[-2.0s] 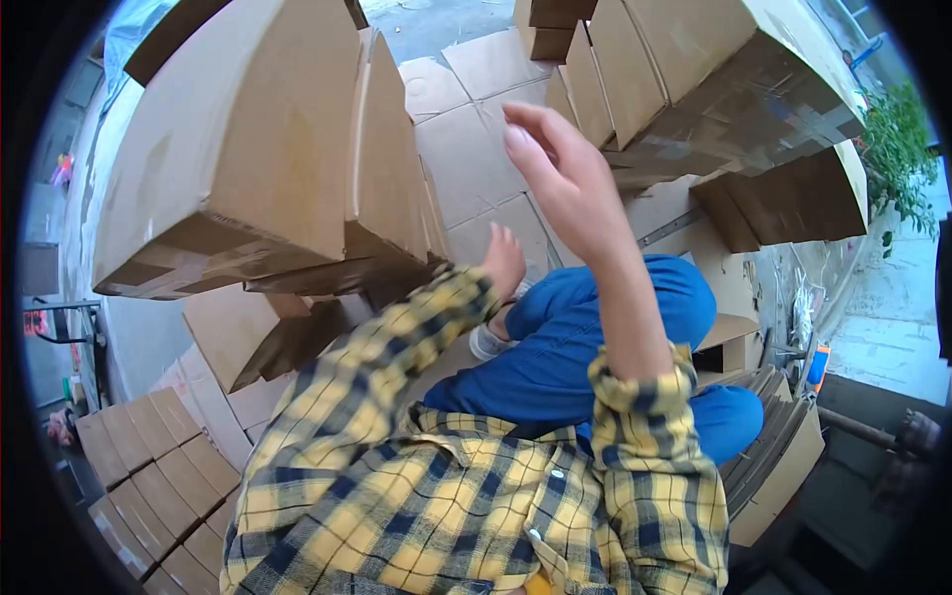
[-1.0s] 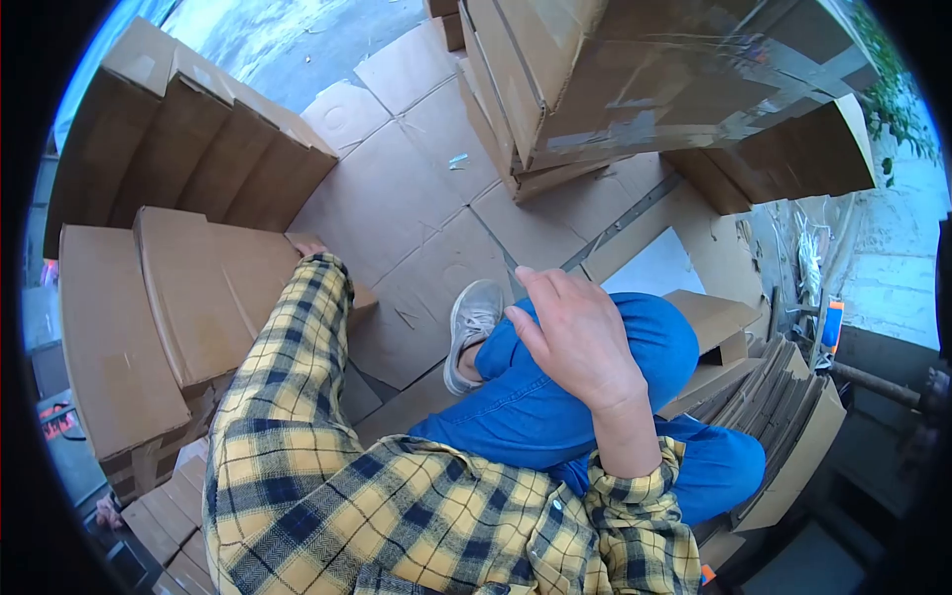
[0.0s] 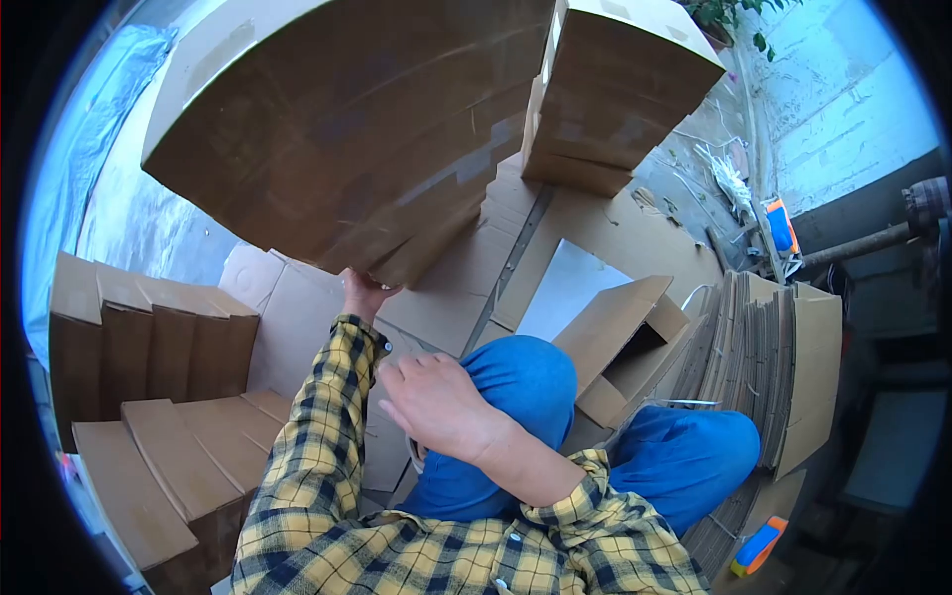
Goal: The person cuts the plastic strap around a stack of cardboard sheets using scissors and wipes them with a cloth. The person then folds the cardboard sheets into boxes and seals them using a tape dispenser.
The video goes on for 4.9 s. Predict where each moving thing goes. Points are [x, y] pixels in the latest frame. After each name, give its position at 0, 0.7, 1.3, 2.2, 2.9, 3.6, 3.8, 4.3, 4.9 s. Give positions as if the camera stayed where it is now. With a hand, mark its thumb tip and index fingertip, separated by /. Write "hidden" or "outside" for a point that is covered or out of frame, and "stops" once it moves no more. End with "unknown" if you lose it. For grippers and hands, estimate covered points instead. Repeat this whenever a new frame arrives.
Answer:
tall stack of cardboard boxes: [372, 141] [442, 92] [483, 91] [463, 96] stops
left hand: [354, 256]/[375, 251] [371, 205]/[401, 215] [396, 175]/[420, 188] [317, 378]/[331, 349] unknown
right hand: [389, 403]/[395, 378] [392, 387]/[387, 355] [401, 370]/[400, 338] [592, 478]/[607, 453] unknown

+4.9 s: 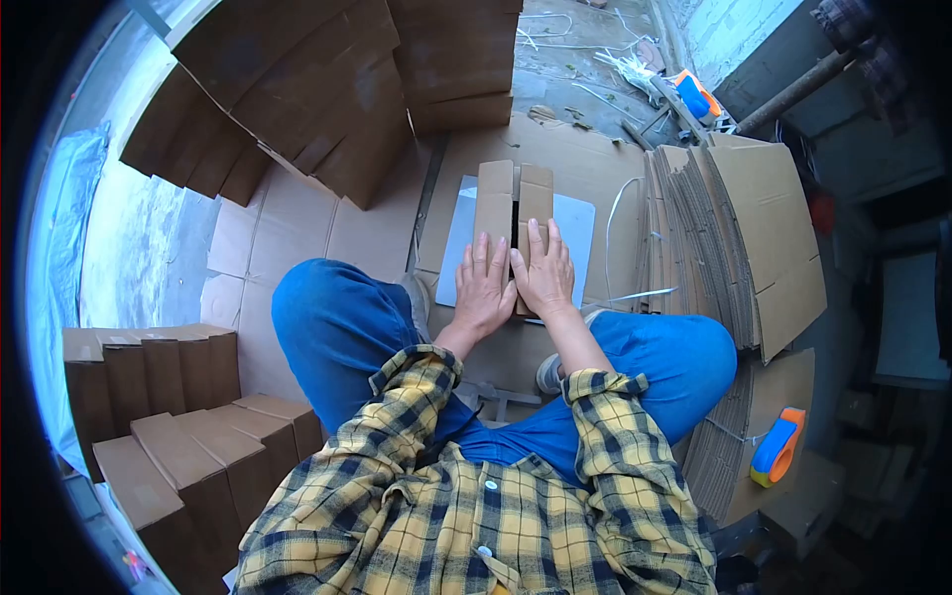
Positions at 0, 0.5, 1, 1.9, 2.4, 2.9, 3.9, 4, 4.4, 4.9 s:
small cardboard box: [513, 231] [513, 234] [514, 239] [526, 245] [525, 238] [529, 233] [533, 236] [531, 232] [528, 242] [528, 244]
blue and orange tape dispenser: [775, 446] [775, 446] [775, 446] [775, 446] [775, 446] [775, 446] [775, 446] [775, 446] [778, 441] [795, 457]
left hand: [513, 284]/[502, 239] [515, 287]/[505, 245] [515, 287]/[507, 249] [554, 305]/[525, 249] [542, 298]/[523, 248] [537, 289]/[529, 247] [541, 289]/[528, 245] [539, 288]/[528, 246] [549, 303]/[525, 247] [552, 304]/[525, 248]
right hand: [515, 253]/[535, 219] [518, 252]/[532, 221] [512, 184]/[515, 159] [538, 183]/[552, 154] [674, 410]/[676, 398] [605, 424]/[605, 426] [627, 434]/[628, 430] [652, 419]/[655, 410] [773, 444]/[775, 456] [802, 463]/[793, 458]

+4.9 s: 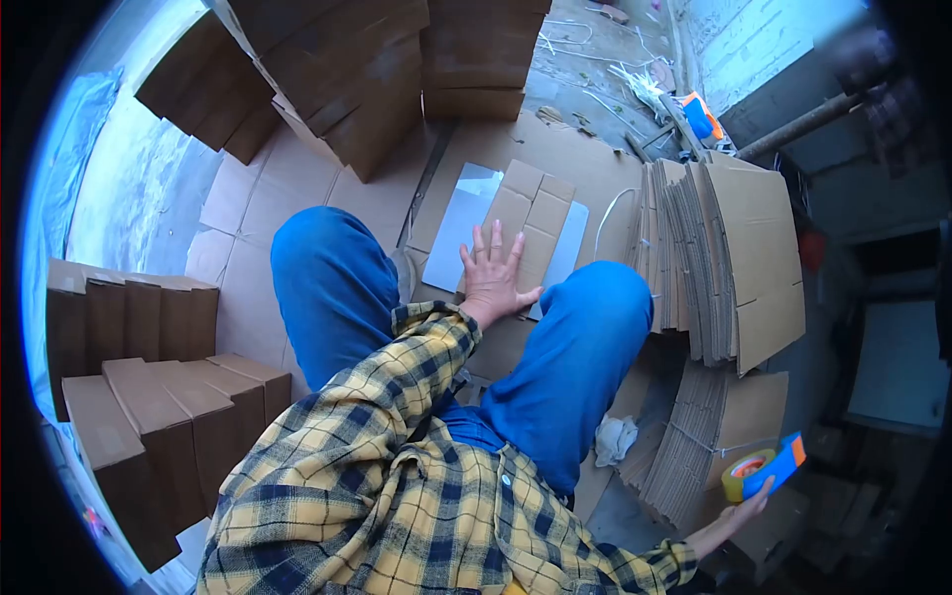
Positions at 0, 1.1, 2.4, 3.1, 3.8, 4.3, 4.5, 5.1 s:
small cardboard box: [524, 231] [481, 221] [494, 220] [505, 219] [518, 219] [529, 211] stops
blue and orange tape dispenser: [763, 470] [527, 176] [551, 195] [554, 196] [568, 203] [600, 230] [599, 231] [590, 238]
left hand: [540, 290]/[520, 234] [491, 209]/[491, 195] [488, 176]/[489, 187] [504, 180]/[494, 180] [511, 197]/[507, 171] [527, 199]/[511, 167] [545, 206]/[533, 170] [560, 241]/[549, 188]
right hand: [771, 477]/[761, 472] [534, 159]/[538, 178] [552, 182]/[566, 200] [555, 179]/[566, 202] [567, 185]/[574, 207] [607, 218]/[604, 234] [607, 222]/[603, 235] [603, 227]/[594, 242]

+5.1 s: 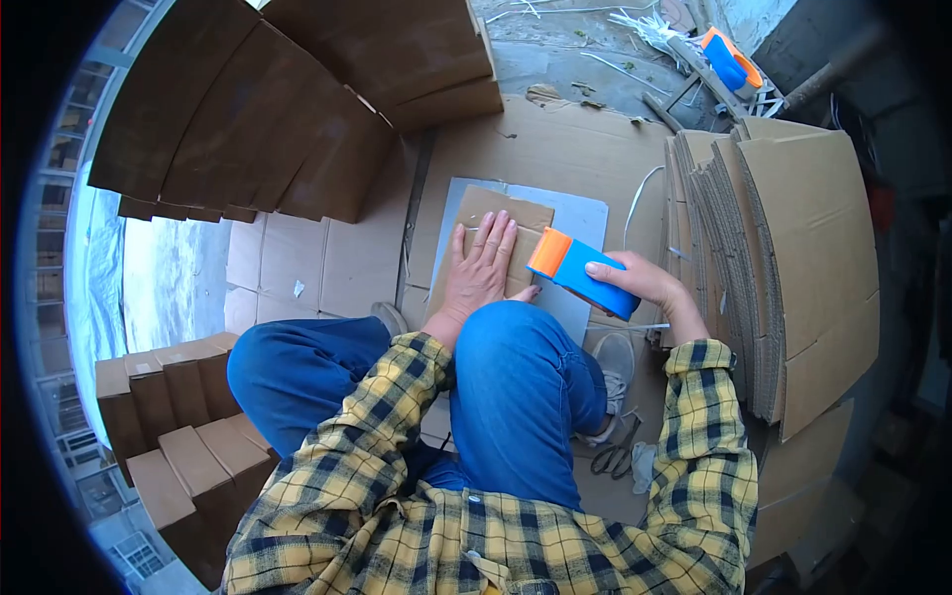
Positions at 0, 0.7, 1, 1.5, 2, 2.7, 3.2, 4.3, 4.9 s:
small cardboard box: [494, 253] [500, 254] [499, 253] [500, 253] [493, 252] [487, 268] [264, 461] [471, 291] [471, 295]
blue and orange tape dispenser: [583, 274] [609, 286] [586, 274] [607, 253] [587, 210] [664, 288] [389, 533] [488, 347] [498, 344]
left hand: [537, 289]/[511, 222] [537, 286]/[516, 221] [537, 285]/[515, 221] [538, 282]/[515, 221] [534, 275]/[510, 221] [432, 321]/[409, 295] [248, 492]/[289, 492] [435, 291]/[438, 290] [435, 307]/[437, 299]
right hand: [590, 267]/[592, 276] [610, 282]/[618, 285] [585, 262]/[594, 275] [606, 254]/[610, 266] [565, 209]/[581, 229] [668, 323]/[673, 283] outside/[431, 516] [476, 343]/[509, 343] [487, 342]/[519, 339]

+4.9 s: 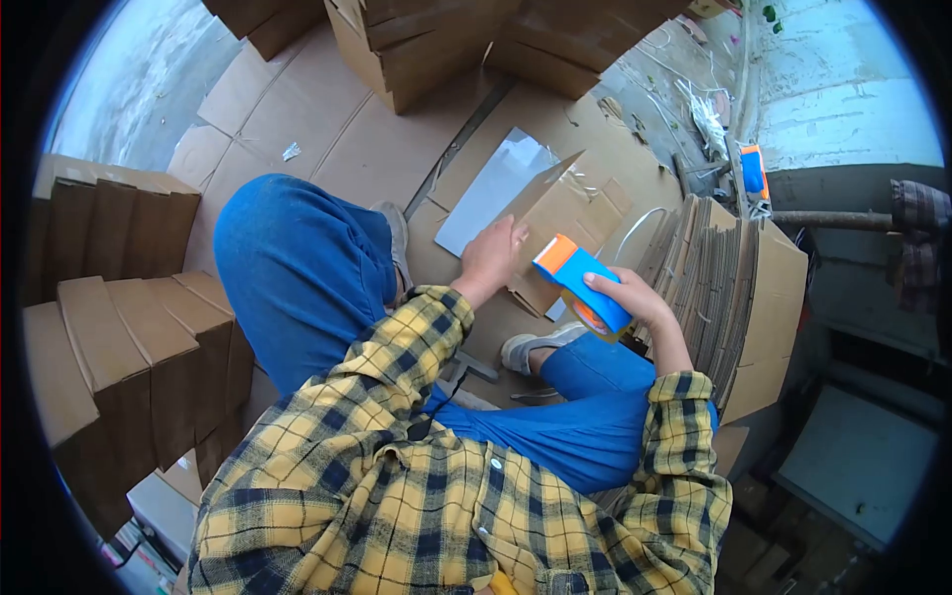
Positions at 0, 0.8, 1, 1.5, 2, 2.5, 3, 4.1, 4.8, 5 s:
small cardboard box: [562, 235] [560, 233] [563, 234] [570, 228] [566, 219] [569, 217] [570, 220] [565, 220] stops
blue and orange tape dispenser: [582, 284] [610, 321] [600, 315] [595, 310] [607, 317] [574, 292] [631, 292] [769, 347] stops
left hand: [522, 231]/[511, 224] [512, 224]/[504, 224] [522, 228]/[503, 200] [552, 316]/[576, 259] [546, 300]/[574, 243] [551, 299]/[579, 241] [557, 308]/[576, 244] [514, 208]/[502, 211] [510, 198]/[490, 226] [538, 245]/[514, 267]
right hand: [588, 278]/[590, 287] [621, 325]/[615, 327] [609, 314]/[604, 318] [606, 307]/[600, 314] [622, 320]/[615, 321] [580, 286]/[584, 291] [643, 289]/[644, 297] [602, 217]/[622, 209] [600, 244]/[588, 239] [588, 221]/[600, 212]

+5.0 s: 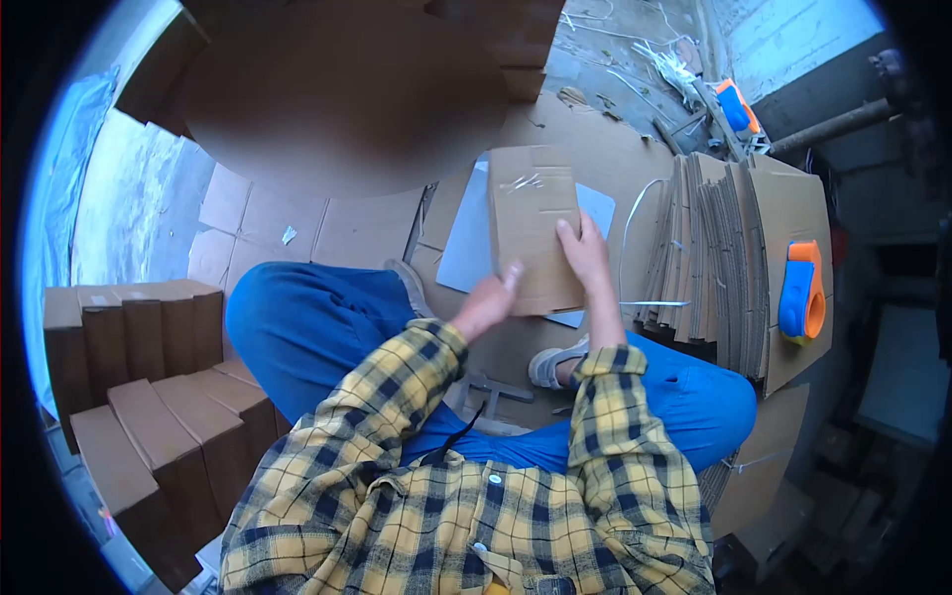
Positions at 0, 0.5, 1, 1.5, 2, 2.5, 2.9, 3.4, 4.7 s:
small cardboard box: [535, 228] [543, 245] stops
blue and orange tape dispenser: [802, 292] [802, 292] [802, 292] [802, 292] [802, 292] [802, 292] [802, 292] [802, 292] [772, 311]
left hand: [515, 261]/[507, 288] [487, 216]/[467, 204] [480, 209]/[471, 196] [493, 278]/[504, 228] [506, 279]/[508, 232] [484, 263]/[507, 236] [506, 296]/[510, 236] [507, 285]/[514, 229] [592, 280]/[594, 231]
right hand: [561, 222]/[575, 208] [614, 231]/[632, 226] [621, 242]/[628, 243] [623, 241]/[629, 248] [623, 240]/[628, 251] [625, 244]/[629, 254] [606, 237]/[623, 218] [502, 180]/[510, 202] [799, 356]/[777, 298]

